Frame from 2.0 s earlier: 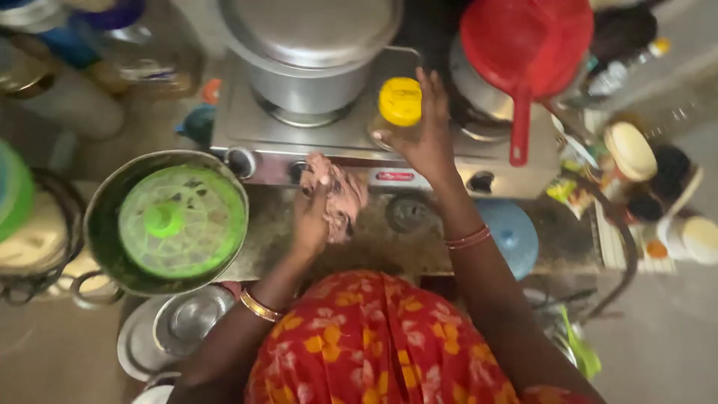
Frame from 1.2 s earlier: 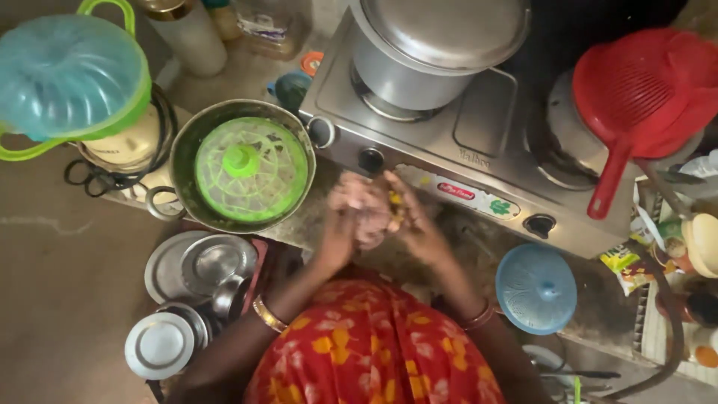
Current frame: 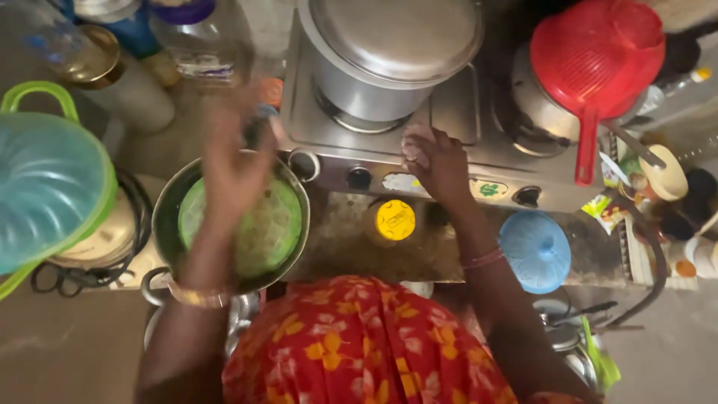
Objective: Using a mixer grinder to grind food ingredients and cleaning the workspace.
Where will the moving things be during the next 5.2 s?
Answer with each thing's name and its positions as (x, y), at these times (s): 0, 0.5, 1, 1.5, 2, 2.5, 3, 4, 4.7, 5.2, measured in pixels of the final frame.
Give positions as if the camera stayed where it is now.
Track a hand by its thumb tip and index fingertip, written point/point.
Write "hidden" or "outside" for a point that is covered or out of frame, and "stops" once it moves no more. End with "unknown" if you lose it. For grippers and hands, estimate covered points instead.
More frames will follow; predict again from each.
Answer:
pink cleaning cloth: (417, 146) (347, 224) (381, 203) (487, 63) (501, 93) (464, 166) (373, 82) (349, 132) (354, 117) (339, 118)
dark wok with green mesh cover: (233, 222) (235, 209) (245, 148) (420, 32) outside stops
clear jar with green lid: hidden hidden hidden hidden hidden hidden (327, 121) (344, 114) (348, 109) (343, 95)
left hand: (267, 131)/(261, 91) outside outside (238, 226)/(238, 194) unknown
right hand: (411, 161)/(406, 143) (319, 203)/(326, 197) (322, 199)/(329, 197) (449, 42)/(445, 58) (547, 26)/(541, 53) (508, 124)/(490, 125) (439, 56)/(433, 5) (369, 140)/(357, 111) (370, 139)/(347, 123) (364, 138)/(337, 122)

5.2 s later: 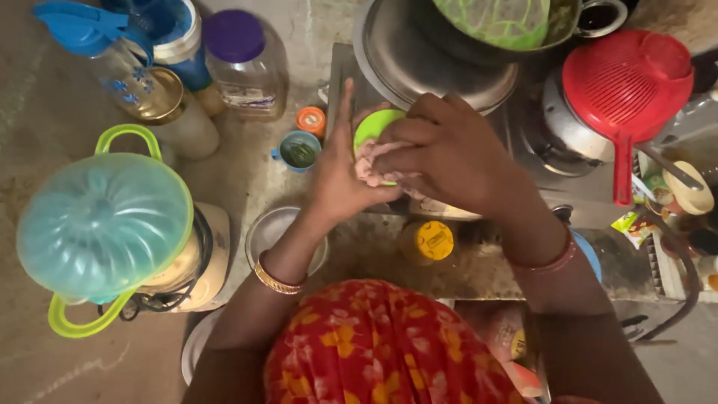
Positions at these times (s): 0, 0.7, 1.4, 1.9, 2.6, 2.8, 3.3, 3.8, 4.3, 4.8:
pink cleaning cloth: (377, 164) (377, 136) (426, 133) (455, 177) (370, 174) (388, 201) (375, 174) (369, 161) (362, 167) (375, 126)
clear jar with green lid: (378, 140) (375, 162) (391, 152) (354, 138) (345, 135) (342, 135) (329, 136) (336, 135) (332, 126) (337, 118)
left hand: (404, 186)/(343, 80) (403, 188)/(350, 84) (406, 188)/(380, 106) (374, 157)/(336, 85) (356, 136)/(313, 82) (348, 136)/(305, 85) (330, 134)/(290, 85) (339, 128)/(303, 76) (338, 124)/(287, 75) (337, 130)/(304, 61)
right hand: (399, 182)/(375, 168) (383, 155)/(367, 140) (436, 165)/(421, 138) (448, 172)/(443, 157) (370, 169)/(364, 144) (380, 187)/(373, 168) (372, 181)/(369, 157) (369, 172)/(362, 156) (365, 174)/(358, 158) (377, 124)/(381, 94)

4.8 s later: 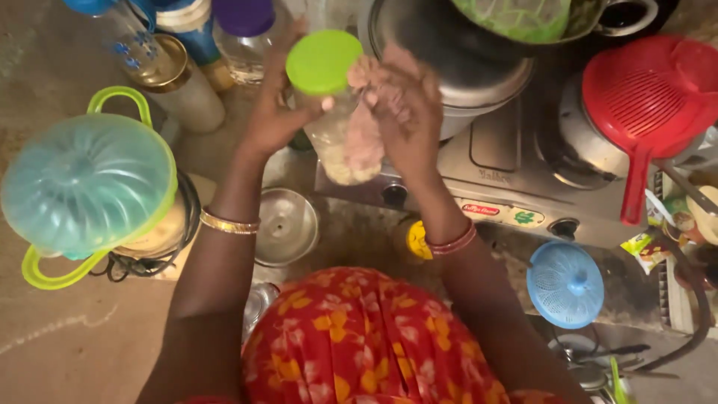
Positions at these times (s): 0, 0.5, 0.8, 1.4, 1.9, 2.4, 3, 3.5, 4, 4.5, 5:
pink cleaning cloth: (370, 112) (391, 101) (419, 166) (457, 264) (321, 261) (393, 231) (391, 227) (414, 240) (356, 265) (362, 261) (354, 270)
clear jar with green lid: (334, 101) (336, 110) (365, 148) (394, 275) (390, 269) (398, 274) (401, 267) (406, 274) (399, 263) (402, 283) (399, 286)
left hand: (333, 113)/(304, 39) (335, 127)/(323, 56) (375, 184)/(359, 97) (401, 308)/(384, 251) (341, 273)/(300, 250) (401, 250)/(392, 219) (401, 257)/(398, 227) (416, 265)/(431, 241) (373, 279)/(355, 261) (370, 264)/(352, 245) (358, 274)/(342, 253)
right hand: (373, 110)/(379, 79) (387, 102)/(395, 62) (423, 155)/(431, 117) (454, 255)/(464, 230) (419, 244)/(420, 216) (385, 270)/(409, 207) (391, 273)/(419, 205) (396, 267)/(409, 216) (389, 275)/(424, 208) (414, 292)/(407, 215) (399, 285)/(422, 219)

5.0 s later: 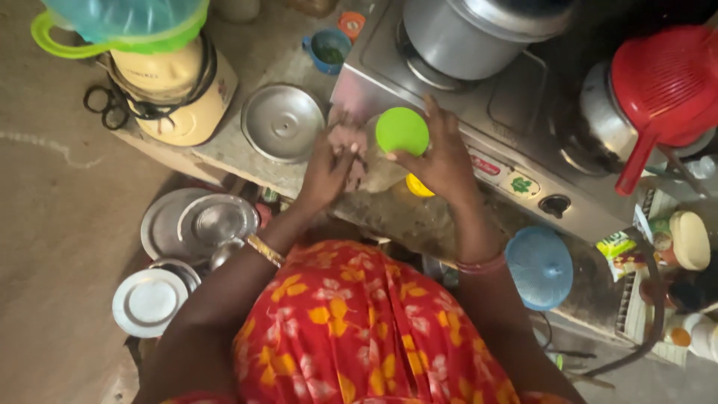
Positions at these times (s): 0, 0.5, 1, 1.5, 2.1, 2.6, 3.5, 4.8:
pink cleaning cloth: (348, 146) (340, 141) (472, 101) (398, 138) (405, 159) (424, 89) (359, 133) (370, 138)
clear jar with green lid: (393, 146) (395, 152) (407, 150) (392, 165) (401, 147) (404, 146) (391, 149) (398, 155)
left hand: (352, 148)/(340, 128) (316, 108)/(339, 107) (415, 171)/(398, 75) (405, 183)/(368, 96) (414, 184)/(384, 99) (403, 160)/(375, 92) (361, 135)/(362, 126) (369, 142)/(369, 123)
right hand: (391, 159)/(429, 96) (397, 177)/(413, 114) (456, 128)/(467, 90) (408, 147)/(391, 128) (409, 179)/(390, 158) (413, 117)/(410, 82) (389, 176)/(406, 109) (386, 175)/(417, 106)

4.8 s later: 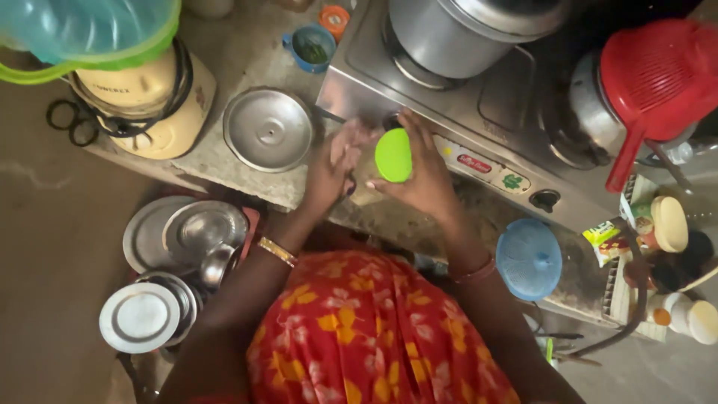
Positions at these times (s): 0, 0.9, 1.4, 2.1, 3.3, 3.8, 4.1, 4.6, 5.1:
pink cleaning cloth: (353, 146) (383, 120) (315, 173) (471, 240) (357, 194) (344, 160) (345, 166) (373, 217) (422, 152)
clear jar with green lid: (384, 166) (386, 166) (385, 169) (387, 168) (403, 133) stops
clear jar with purple lid: outside outside outside outside outside outside outside (295, 76) (343, 183)
left hand: (352, 150)/(352, 130) (366, 140)/(366, 111) (306, 151)/(320, 129) (405, 189)/(378, 117) (375, 69)/(371, 12) outside outside (319, 124)/outside (358, 217)/(318, 135)
right hand: (372, 185)/(402, 114) (382, 185)/(405, 120) (413, 186)/(439, 140) (496, 218)/(475, 201) (359, 181)/(352, 186) (345, 128)/(342, 131) (356, 140)/(349, 144) (366, 203)/(354, 202) (435, 124)/(428, 109)

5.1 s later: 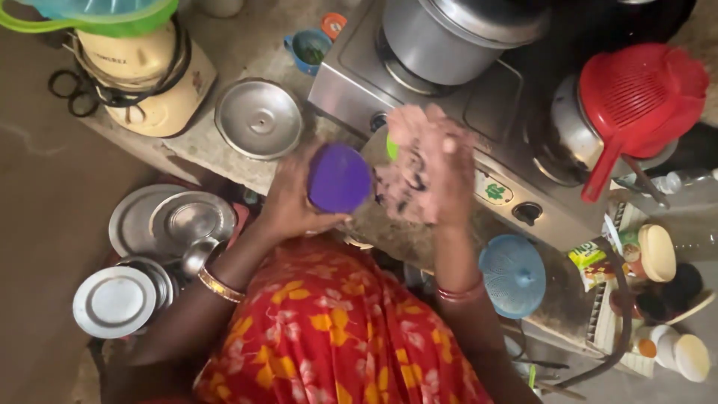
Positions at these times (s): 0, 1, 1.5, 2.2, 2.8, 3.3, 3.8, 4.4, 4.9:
pink cleaning cloth: (415, 163) (327, 194) (330, 194) (348, 176) (345, 222) (333, 214) (365, 194) (399, 192) (396, 168)
clear jar with purple lid: (337, 185) (332, 170) (336, 172) (332, 191) (295, 162) (316, 148) (291, 157) (320, 236) (322, 180)
left hand: (348, 219)/(317, 135) (337, 205)/(315, 134) (342, 211)/(316, 134) (340, 221)/(315, 147) (287, 171)/(256, 103) (321, 159)/(272, 89) (317, 186)/(211, 94) (271, 253)/(309, 138) (331, 214)/(240, 106)
right hand: (429, 136)/(424, 123) (337, 213)/(318, 190) (339, 203)/(322, 179) (344, 169)/(327, 155) (355, 246)/(342, 232) (329, 222)/(321, 195) (353, 214)/(358, 165) (386, 211)/(384, 152) (373, 178)/(384, 143)

